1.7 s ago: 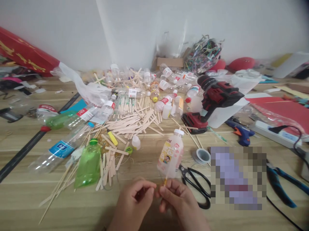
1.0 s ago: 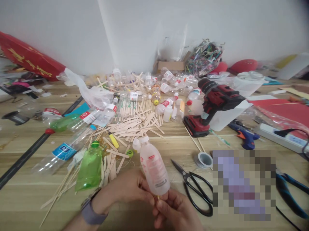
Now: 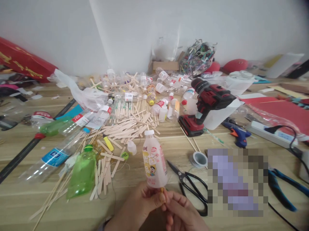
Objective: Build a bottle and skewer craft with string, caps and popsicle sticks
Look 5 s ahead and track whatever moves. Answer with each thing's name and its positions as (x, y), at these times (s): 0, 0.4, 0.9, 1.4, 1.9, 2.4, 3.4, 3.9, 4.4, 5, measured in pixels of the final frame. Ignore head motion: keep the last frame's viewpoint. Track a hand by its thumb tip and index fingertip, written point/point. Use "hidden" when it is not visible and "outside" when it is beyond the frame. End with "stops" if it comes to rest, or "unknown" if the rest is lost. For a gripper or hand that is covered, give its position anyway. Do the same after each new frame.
pink-labeled plastic bottle with skewer: (154, 161) (152, 162) (162, 163) (160, 165) (163, 168) (156, 162) (160, 160) (154, 173) (141, 204) (65, 210)
white plastic pull ring on string: hidden hidden (171, 199) (167, 201) hidden hidden (161, 203) hidden hidden (162, 212)
left hand: (169, 196)/(167, 206) (168, 194)/(167, 207) (167, 195)/(167, 203) (164, 196)/(164, 205) (165, 198)/(168, 200) (163, 192)/(163, 193) (151, 182)/(150, 194) (141, 199)/(154, 161) (145, 230)/(150, 181) (45, 202)/(94, 174)
right hand: (165, 198)/(162, 205) (167, 196)/(163, 208) (181, 197)/(181, 214) (172, 207)/(178, 224) (165, 212)/(172, 225) (160, 196)/(163, 209) (163, 203)/(164, 218) unknown

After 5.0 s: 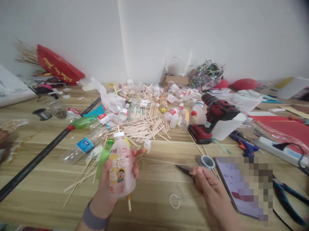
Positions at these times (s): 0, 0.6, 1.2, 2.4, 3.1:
pink-labeled plastic bottle with skewer: (122, 167) (127, 167) (133, 172) (135, 171) (137, 168)
left hand: (114, 158)/(134, 152) (121, 159)/(135, 151) (127, 162)/(140, 156) (133, 164)/(136, 156) (136, 159)/(137, 153)
right hand: (196, 168)/(193, 177) (176, 165)/(173, 157) (152, 169)/(151, 176) (160, 194)/(158, 210) (162, 186)/(157, 211)

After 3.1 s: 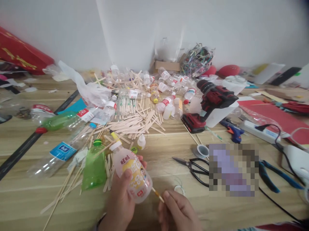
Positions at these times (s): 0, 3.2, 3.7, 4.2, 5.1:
pink-labeled plastic bottle with skewer: (132, 174) hidden (119, 179) (120, 181) (86, 187)
white plastic pull ring on string: (180, 191) (161, 171) (214, 162) (205, 165) hidden
right hand: (163, 190)/(158, 216) (163, 170)/(159, 177) (212, 157)/(208, 160) (211, 159)/(202, 162) unknown

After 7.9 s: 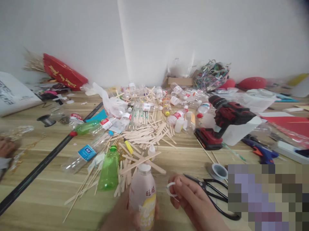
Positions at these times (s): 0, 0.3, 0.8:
pink-labeled plastic bottle with skewer: (143, 200) (125, 191) (131, 186)
white plastic pull ring on string: (172, 189) (219, 184) (223, 185)
left hand: (141, 221)/(153, 199) (115, 196)/(135, 174) (122, 191)/(140, 173)
right hand: (172, 180)/(169, 197) (217, 176)/(214, 176) (228, 176)/(223, 184)

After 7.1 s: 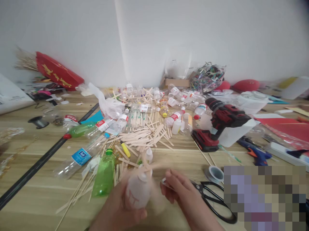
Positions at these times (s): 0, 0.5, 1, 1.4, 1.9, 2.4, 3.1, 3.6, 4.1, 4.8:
pink-labeled plastic bottle with skewer: (139, 189) (134, 190) (126, 186) (137, 193) (136, 192) (124, 187) (139, 191) (120, 179) (137, 184) (119, 181)
white plastic pull ring on string: (167, 184) (174, 184) (245, 178) (183, 186) (177, 183) (173, 183) (168, 183) (256, 175) (166, 181) (216, 177)
left hand: (147, 212)/(144, 178) (137, 194)/(144, 180) (123, 187)/(133, 174) (137, 194)/(146, 176) (130, 193)/(143, 178) (121, 188)/(134, 174) (135, 190)/(148, 175) (116, 176)/(128, 165) (134, 180)/(145, 171) (115, 180)/(126, 168)
right hand: (164, 170)/(165, 187) (172, 171)/(177, 190) (237, 168)/(246, 192) (181, 172)/(187, 195) (180, 170)/(187, 192) unknown

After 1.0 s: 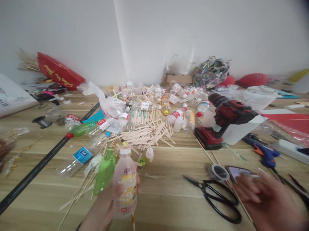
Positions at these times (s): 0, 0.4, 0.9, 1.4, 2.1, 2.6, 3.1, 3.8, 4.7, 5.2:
pink-labeled plastic bottle with skewer: (126, 185) (136, 192) (135, 192) (124, 186) (139, 191) (120, 178) (136, 183) (118, 180) (135, 194) (126, 189)
white plastic pull ring on string: (252, 178) (184, 185) (178, 182) (174, 182) (168, 182) (264, 174) (166, 180) (219, 176) (175, 179) (202, 175)
left hand: (122, 186)/(133, 173) (136, 194)/(146, 175) (129, 193)/(143, 177) (120, 187)/(134, 172) (135, 189)/(148, 174) (115, 175)/(128, 164) (133, 179)/(145, 170) (114, 180)/(126, 166) (135, 199)/(145, 182) (122, 195)/(135, 176)
right hand: (243, 168)/(252, 192) (182, 171)/(189, 195) (181, 169)/(188, 192) unknown

